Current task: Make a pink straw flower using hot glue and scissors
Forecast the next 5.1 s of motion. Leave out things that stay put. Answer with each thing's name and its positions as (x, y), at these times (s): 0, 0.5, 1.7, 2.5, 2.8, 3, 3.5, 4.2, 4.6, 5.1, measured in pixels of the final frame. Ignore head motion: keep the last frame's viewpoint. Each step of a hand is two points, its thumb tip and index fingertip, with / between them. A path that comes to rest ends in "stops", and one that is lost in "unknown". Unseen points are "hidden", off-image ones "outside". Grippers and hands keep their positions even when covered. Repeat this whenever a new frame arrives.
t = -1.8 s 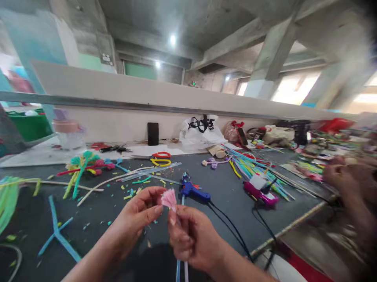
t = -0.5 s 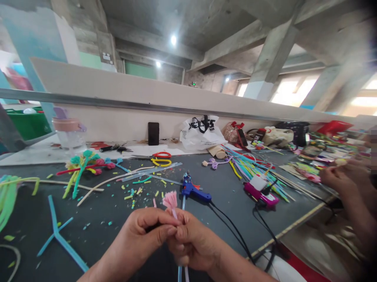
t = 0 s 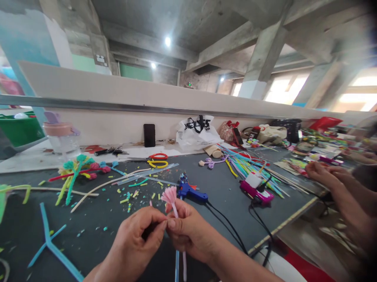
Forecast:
pink flower with pale stem: (171, 200) (169, 203) (166, 208) (173, 208) (204, 178) (220, 173) (199, 182) (144, 185) (148, 185) (150, 186)
blue hot glue gun: (190, 192) (190, 192) (190, 192) (190, 192) (190, 192) (190, 192) (190, 192) (190, 192) (185, 185) (209, 180)
left hand: (164, 222)/(167, 227) (150, 202)/(152, 206) (157, 213)/(161, 212) (151, 207)/(154, 194) (154, 208)/(157, 201) (163, 212)/(163, 212) (194, 203)/(194, 201) (148, 188)/(151, 192) (147, 188)/(151, 191) (149, 189)/(154, 189)
right hand: (168, 225)/(170, 212) (174, 204)/(172, 212) (170, 209)/(169, 220) (176, 211)/(175, 224) (207, 180)/(203, 183) (217, 174)/(216, 181) (204, 182)/(200, 190) (196, 195)/(189, 179) (194, 196)/(187, 181) (201, 178)/(197, 181)

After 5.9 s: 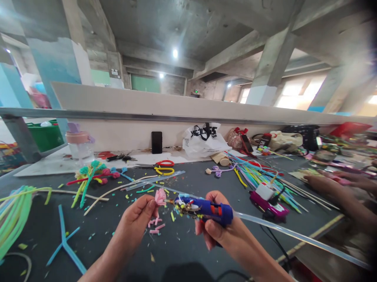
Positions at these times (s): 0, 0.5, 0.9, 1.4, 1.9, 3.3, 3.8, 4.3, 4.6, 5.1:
pink flower with pale stem: (160, 200) (162, 203) (163, 204) (161, 201) (164, 202) (157, 198) (161, 202) (168, 209) (176, 212) (176, 213)
blue hot glue gun: (207, 210) (204, 212) (204, 212) (210, 210) (201, 212) (201, 193) (196, 195) (202, 198) stops
left hand: (155, 201)/(158, 210) (157, 204)/(158, 217) (158, 204)/(157, 219) (158, 201)/(158, 213) (158, 207)/(160, 210) (158, 202)/(158, 210) (160, 205)/(161, 215) (167, 213)/(168, 219) (174, 217)/(173, 229) (179, 219)/(178, 230)
right hand: (207, 221)/(209, 210) (203, 221)/(205, 211) (203, 223)/(204, 211) (210, 218)/(207, 206) (200, 222)/(203, 210) (202, 204)/(204, 187) (201, 206)/(198, 192) (180, 211)/(175, 207) (174, 224)/(171, 212) (177, 222)/(174, 208)

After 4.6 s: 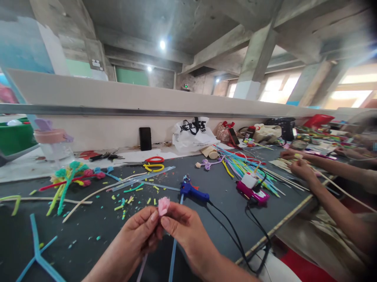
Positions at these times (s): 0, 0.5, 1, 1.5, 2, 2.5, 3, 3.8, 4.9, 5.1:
pink flower with pale stem: (163, 209) (163, 210) (163, 210) (163, 209) (162, 214) (163, 217) (161, 206) (160, 207) (162, 220) (163, 220)
left hand: (161, 214)/(160, 226) (166, 215)/(166, 226) (163, 216)/(165, 227) (163, 214)/(160, 233) (162, 222)/(161, 233) (162, 222)/(160, 235) (157, 217)/(159, 221) (148, 216)/(156, 211) (157, 224)/(160, 219) (157, 225)/(162, 221)
right hand: (160, 221)/(157, 210) (163, 219)/(161, 205) (162, 217)/(160, 208) (170, 216)/(162, 205) (174, 205)/(174, 207) (171, 211)/(167, 208) (186, 193)/(183, 210) (175, 203)/(172, 206) (161, 221)/(166, 217) (160, 224)/(166, 215)

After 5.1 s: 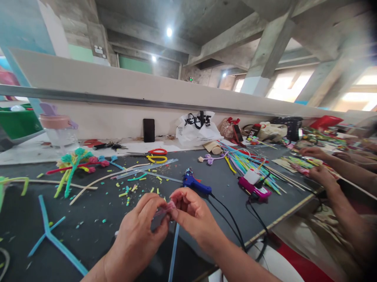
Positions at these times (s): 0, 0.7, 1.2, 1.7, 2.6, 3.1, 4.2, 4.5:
pink flower with pale stem: (170, 208) (172, 211) (172, 214) (163, 199) (167, 197) (187, 197) (184, 190) (182, 191)
left hand: (162, 212)/(168, 208) (173, 210)/(173, 218) (167, 217)/(171, 221) (161, 198)/(161, 202) (167, 205)/(166, 210) (178, 201)/(174, 197) (140, 179)/(141, 180) (142, 180)/(142, 183)
right hand: (168, 211)/(172, 203) (179, 215)/(175, 215) (178, 217)/(175, 220) (185, 200)/(178, 189) (170, 208)/(168, 208) (184, 203)/(184, 200) (185, 196)/(187, 202) (185, 196)/(187, 203)

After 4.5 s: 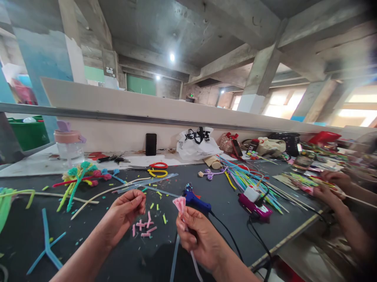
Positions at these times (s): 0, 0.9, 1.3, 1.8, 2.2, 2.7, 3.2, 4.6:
pink flower with pale stem: (180, 208) (177, 207) (177, 207) (171, 211) (176, 218) (149, 194) (152, 191) (152, 197)
blue hot glue gun: (196, 199) (196, 199) (196, 199) (196, 199) (196, 199) (189, 197) (203, 183) (193, 204)
left hand: (143, 196)/(143, 199) (152, 215)/(155, 214) (172, 222)/(175, 226) (171, 218)/(169, 229) (174, 222)/(179, 221) (155, 199)/(153, 204) (152, 197)/(149, 204) (151, 203)/(148, 208)
right hand: (183, 213)/(185, 220) (181, 213)/(180, 217) (180, 213)/(179, 219) (173, 221)/(169, 228) outside (198, 205)/(191, 190) (198, 190)/(199, 181) (183, 208)/(180, 217)

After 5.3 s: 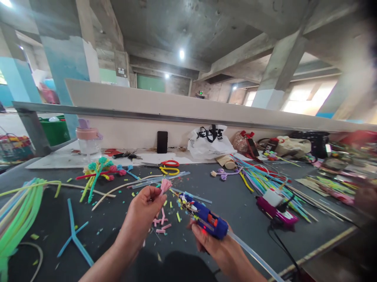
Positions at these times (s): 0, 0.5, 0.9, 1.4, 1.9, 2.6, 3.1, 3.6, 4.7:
pink flower with pale stem: (164, 188) (165, 189) (168, 191) (169, 191) (170, 192) (168, 193) (169, 192) (164, 192) (171, 197)
blue hot glue gun: (205, 217) (205, 218) (202, 218) (201, 217) (201, 219) (203, 217) (201, 217) hidden (202, 192)
left hand: (169, 194)/(163, 195) (166, 192)/(165, 199) (168, 195)/(165, 201) (167, 196)/(165, 203) (169, 196)/(166, 203) (168, 194)/(164, 204) (170, 195)/(165, 206) (167, 194)/(161, 203) (170, 203)/(170, 204)
right hand: (192, 222)/(192, 226) (191, 225)/(193, 230) (191, 225)/(197, 237) (192, 226)/(197, 239) (191, 227)/(192, 234) (193, 222)/(199, 238) (192, 225)/(195, 237) unknown

